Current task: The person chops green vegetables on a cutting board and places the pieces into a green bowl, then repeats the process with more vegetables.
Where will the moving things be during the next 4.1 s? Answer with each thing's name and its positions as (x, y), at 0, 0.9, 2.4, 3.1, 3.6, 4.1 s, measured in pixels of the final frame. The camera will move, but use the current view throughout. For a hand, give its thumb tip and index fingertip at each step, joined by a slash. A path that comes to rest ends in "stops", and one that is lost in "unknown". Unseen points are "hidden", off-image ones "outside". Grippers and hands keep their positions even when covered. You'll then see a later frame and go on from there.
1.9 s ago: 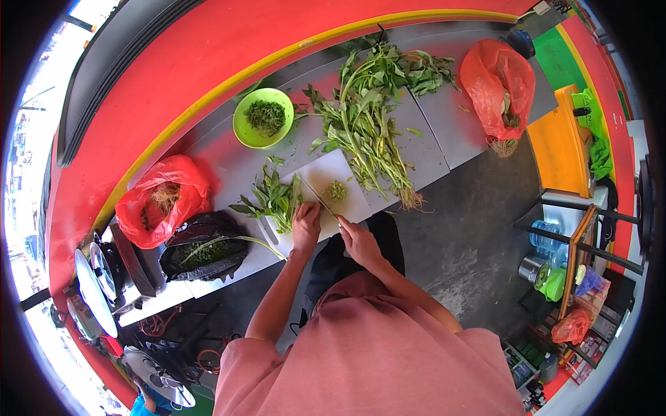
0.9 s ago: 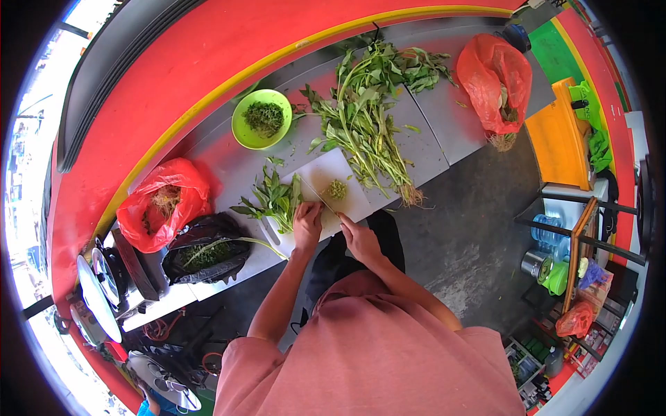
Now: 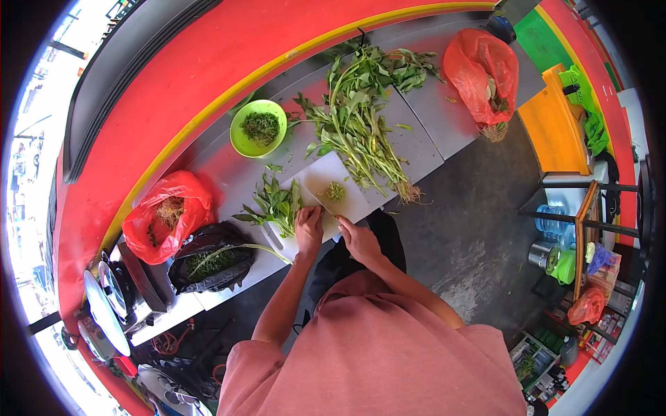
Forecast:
left hand: (320, 213)/(320, 205) (323, 215)/(323, 209) (328, 223)/(328, 216) stops

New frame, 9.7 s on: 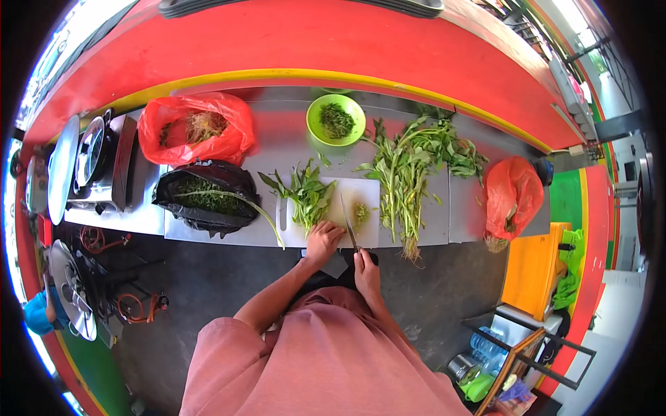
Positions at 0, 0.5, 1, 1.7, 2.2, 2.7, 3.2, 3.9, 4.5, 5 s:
right hand: (356, 251)/(359, 245) (356, 255)/(358, 249) (350, 242)/(354, 236) (350, 239)/(353, 231) (348, 246)/(351, 233) (348, 245)/(352, 233) (348, 248)/(353, 237) (349, 239)/(352, 231) (346, 241)/(350, 232) (349, 246)/(354, 235)

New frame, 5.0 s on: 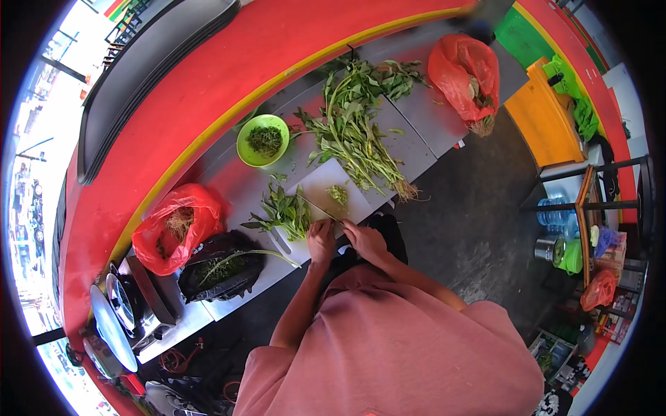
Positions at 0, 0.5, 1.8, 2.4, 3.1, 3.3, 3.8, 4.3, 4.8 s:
kitchen knife: (328, 214) (343, 211) (325, 208) (322, 209) (327, 212) (329, 214) (328, 213) (333, 206) (337, 217)

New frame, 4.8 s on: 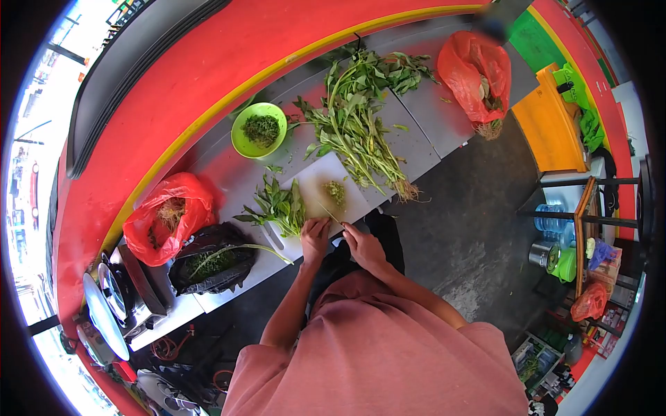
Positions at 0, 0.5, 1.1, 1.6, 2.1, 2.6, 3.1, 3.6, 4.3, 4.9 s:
kitchen knife: (333, 215) (329, 214) (330, 211) (331, 212) (320, 206) (331, 214) (329, 214) (332, 216) (336, 209) (342, 207)
left hand: (329, 222)/(327, 217) (328, 222)/(328, 217) (330, 224)/(330, 216) (330, 223)/(329, 216) (331, 222)/(330, 216) (330, 222)/(330, 215) (330, 222)/(329, 216) (331, 223)/(329, 216) (334, 215)/(332, 208) (340, 225)/(351, 207)
right hand: (345, 232)/(344, 222) (343, 231)/(341, 220) (344, 229)/(345, 221) (345, 229)/(345, 222) (338, 225)/(337, 212) (344, 230)/(343, 220) (342, 230)/(341, 218) (346, 234)/(345, 221) (348, 225)/(346, 214) (353, 230)/(367, 215)

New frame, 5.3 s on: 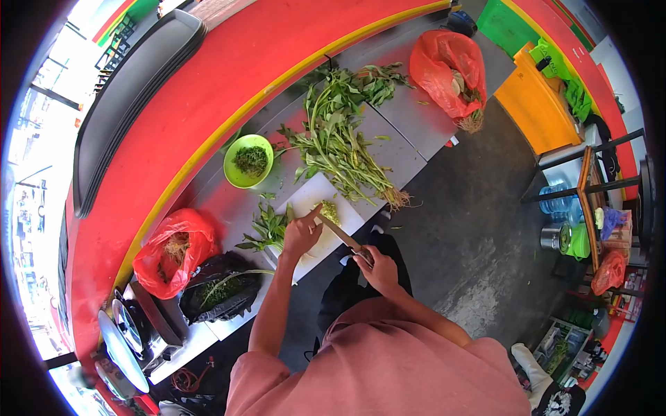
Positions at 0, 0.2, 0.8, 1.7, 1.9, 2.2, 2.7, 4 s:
kitchen knife: (339, 233) (351, 240) (332, 246) (315, 231) (318, 229) (313, 235) (299, 230) (309, 251)
left hand: (321, 223)/(320, 202) (322, 231)/(322, 212) (301, 258)/(293, 257) (288, 254)/(288, 251) (272, 251)/(271, 250) (281, 253)/(277, 253) (283, 254)/(280, 254) (285, 256)/(285, 256)
right hand: (354, 255)/(363, 245) (363, 257)/(366, 252) (350, 257)/(351, 258) (325, 241)/(326, 248) (326, 244)/(327, 249) (312, 249)/(319, 249) (297, 249)/(306, 245) (310, 256)/(315, 253)

